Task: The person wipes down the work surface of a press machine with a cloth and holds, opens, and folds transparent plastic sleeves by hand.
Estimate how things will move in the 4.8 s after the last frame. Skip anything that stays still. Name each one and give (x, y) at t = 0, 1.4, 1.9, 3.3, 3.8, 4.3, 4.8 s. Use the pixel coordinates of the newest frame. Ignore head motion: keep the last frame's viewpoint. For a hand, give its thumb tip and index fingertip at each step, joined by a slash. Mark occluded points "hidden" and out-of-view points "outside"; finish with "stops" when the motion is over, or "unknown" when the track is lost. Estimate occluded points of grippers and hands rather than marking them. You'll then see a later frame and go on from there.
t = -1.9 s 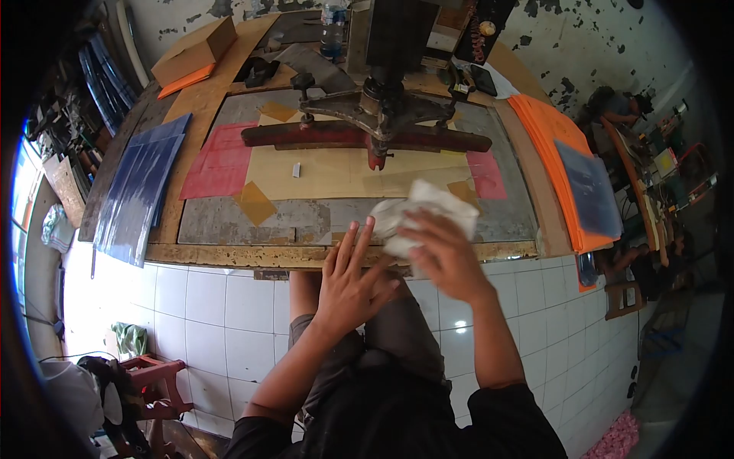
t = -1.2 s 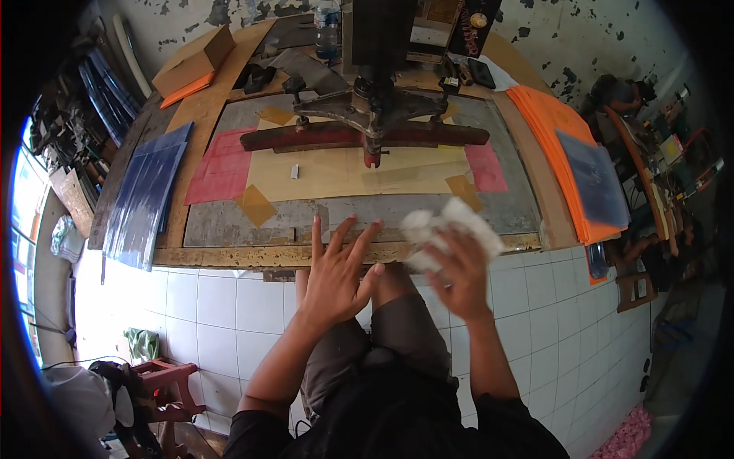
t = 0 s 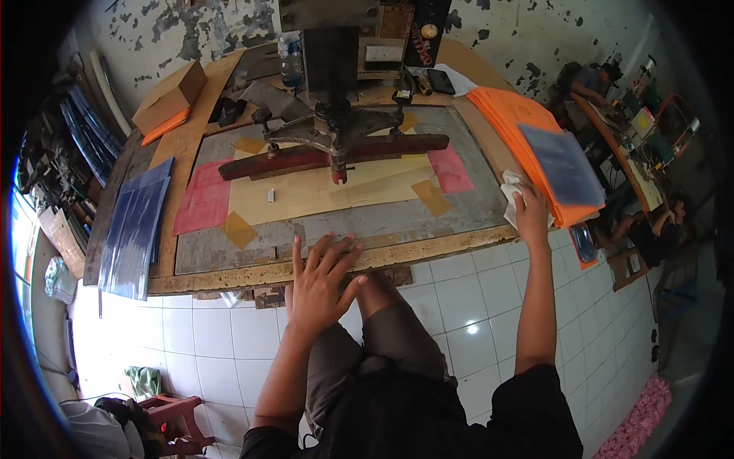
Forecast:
white wiping cloth: (515, 196) (531, 201) stops
clear plastic sleeve: (373, 243) (348, 33) (298, 13) (344, 12) (335, 18) (331, 23) (357, 72)
left hand: (365, 278)/(357, 250) (217, 40)/(210, 8) (177, 23)/(147, 0) (214, 13)/outside (253, 4)/outside (317, 3)/outside (339, 41)/(347, 0)
right hand: (515, 195)/(519, 182) outside outside (431, 0)/outside (411, 2)/outside (338, 24)/outside (382, 10)/outside

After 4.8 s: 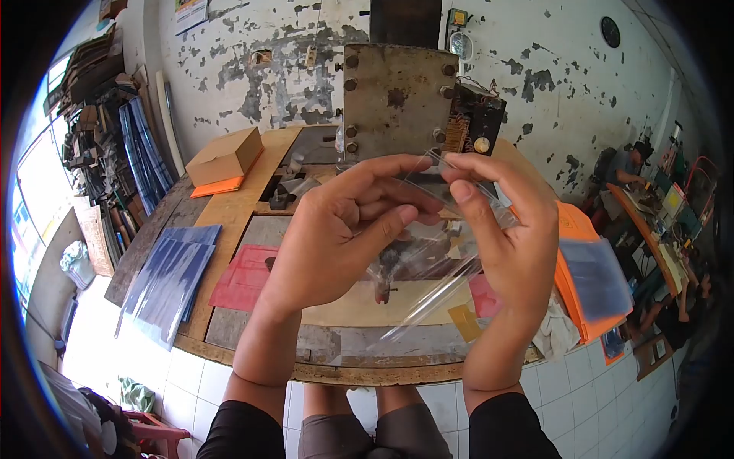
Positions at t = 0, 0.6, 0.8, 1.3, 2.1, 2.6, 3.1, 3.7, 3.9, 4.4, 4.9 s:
clear plastic sleeve: (419, 252) (416, 247) (415, 247) (417, 249) (414, 250) (412, 250) (421, 232) (422, 234) (421, 235) (404, 193) (397, 199)
left hand: (405, 213)/(416, 159) (410, 215)/(418, 161) (410, 217)/(420, 162) (409, 221)/(419, 163) (410, 219)/(422, 166) (410, 219)/(421, 164) (411, 214)/(418, 193) (413, 217)/(421, 197) (412, 217)/(421, 197) (368, 168)/(372, 154) (367, 173)/(371, 155)
right hand: (450, 186)/(458, 157) (458, 186)/(456, 162) (459, 186)/(454, 160) (457, 185)/(449, 162) (460, 186)/(450, 164) (460, 185)/(452, 164) (486, 166)/(483, 148) (487, 166)/(486, 151) (488, 166)/(486, 149) (479, 182)/(490, 132) (477, 183)/(487, 137)

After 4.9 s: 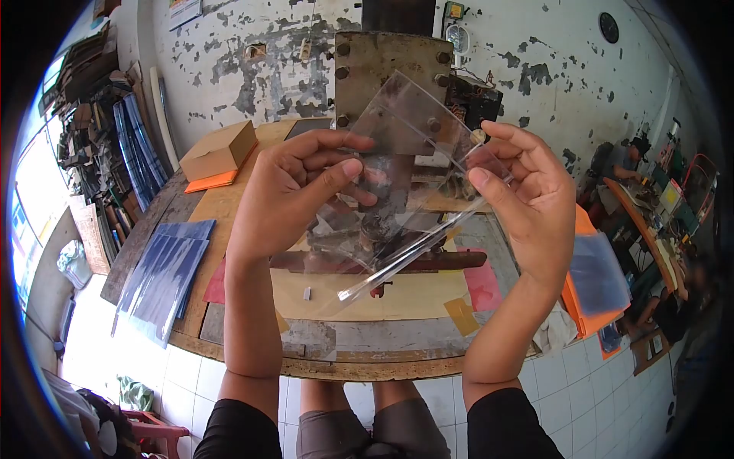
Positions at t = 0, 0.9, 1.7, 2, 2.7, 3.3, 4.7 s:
clear plastic sleeve: (390, 189) (388, 195) (415, 213) (421, 251) (588, 270) (587, 271) hidden
left hand: (358, 162)/(363, 144) (359, 154)/(357, 165) (305, 126)/(325, 137) (318, 152)/(331, 142) (375, 201)/(382, 182) (387, 208)/(396, 190) (359, 412)/(344, 400)
right hand: (473, 172)/(483, 125) (484, 161)/(485, 146) (524, 211)/(493, 166) (529, 272)/(532, 243) (629, 281)/(630, 278) (626, 285)/(631, 280) (475, 320)/(480, 306)

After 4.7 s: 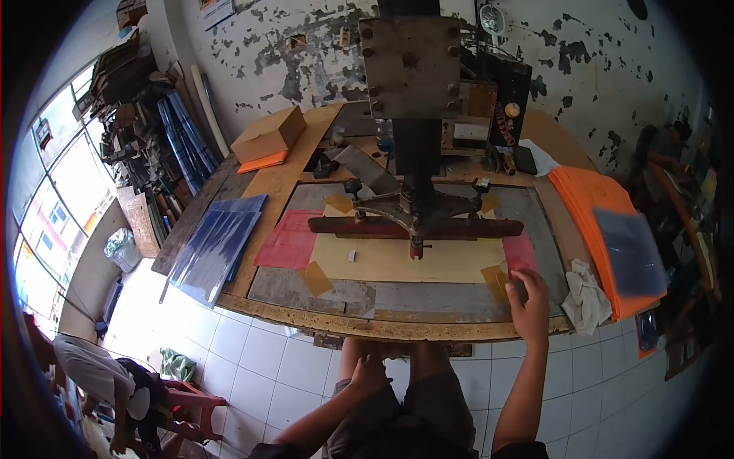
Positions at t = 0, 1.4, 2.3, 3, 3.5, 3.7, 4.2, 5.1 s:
left hand: (393, 381)/(380, 369) (388, 389)/(376, 378) (389, 393)/(377, 381) (384, 393)/(373, 381) (382, 397)/(372, 386) (388, 372)/(382, 358) (379, 388)/(375, 374) (290, 356)/(293, 353)

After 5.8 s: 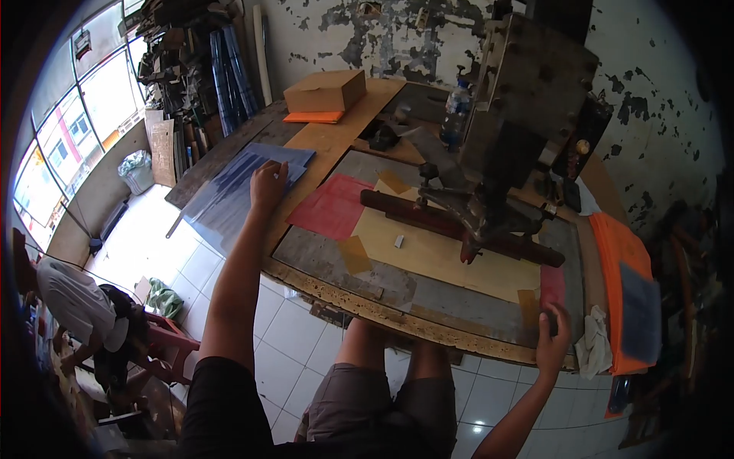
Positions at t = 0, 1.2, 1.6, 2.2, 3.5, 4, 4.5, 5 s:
white wiping cloth: (594, 343) (594, 343) (594, 343) (594, 343) (590, 321) (558, 295) (562, 300) (514, 303)
clear plastic sleeve: (239, 197) (239, 196) (225, 187) (357, 282) (472, 310) (478, 308) stops
left hand: (287, 164)/(284, 169) (254, 163)/(260, 163) (231, 142)/(228, 144) (379, 291)/(384, 285) (443, 380)/(450, 348) (459, 385)/(476, 353) stops
right hand: (543, 317)/(548, 308) (545, 315)/(550, 305) (546, 316)/(550, 307) (435, 378)/(453, 337) (587, 327)/(596, 310) (526, 297)/(531, 281) (531, 304)/(533, 287) (501, 317)/(499, 301)

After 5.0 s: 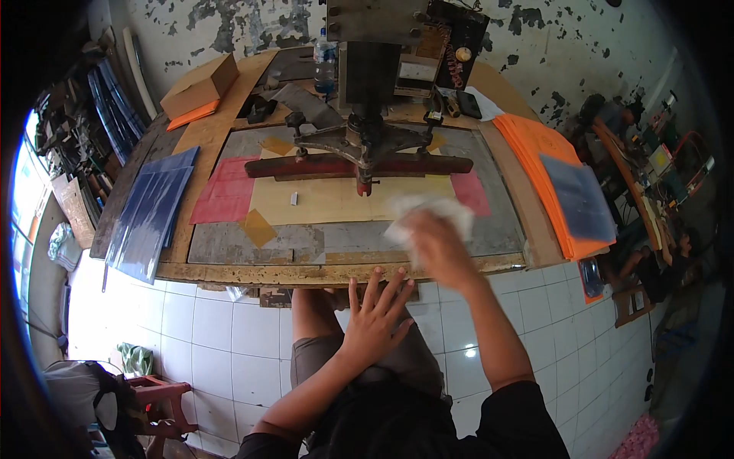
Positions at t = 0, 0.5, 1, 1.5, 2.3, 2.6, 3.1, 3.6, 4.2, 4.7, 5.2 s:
white wiping cloth: (430, 219) (417, 241) (465, 252) (476, 262) (403, 229) (452, 215) (491, 227) (483, 241) (415, 244) (438, 231) (442, 228)
left hand: (409, 322)/(409, 284) (405, 320)/(409, 283) (409, 295)/(411, 266) (408, 283)/(400, 250) (391, 316)/(387, 276) (394, 315)/(388, 275) (396, 315)/(388, 275) (405, 318)/(388, 277) (398, 296)/(375, 246) unknown
right hand: (421, 236)/(413, 221) (414, 265)/(407, 245) (446, 281)/(443, 261) (465, 278)/(461, 260) (398, 246)/(389, 228) (433, 227)/(429, 213) (471, 243)/(469, 222) (464, 252)/(467, 231) (401, 268)/(394, 244) (425, 251)/(418, 232) (422, 250)/(419, 227)

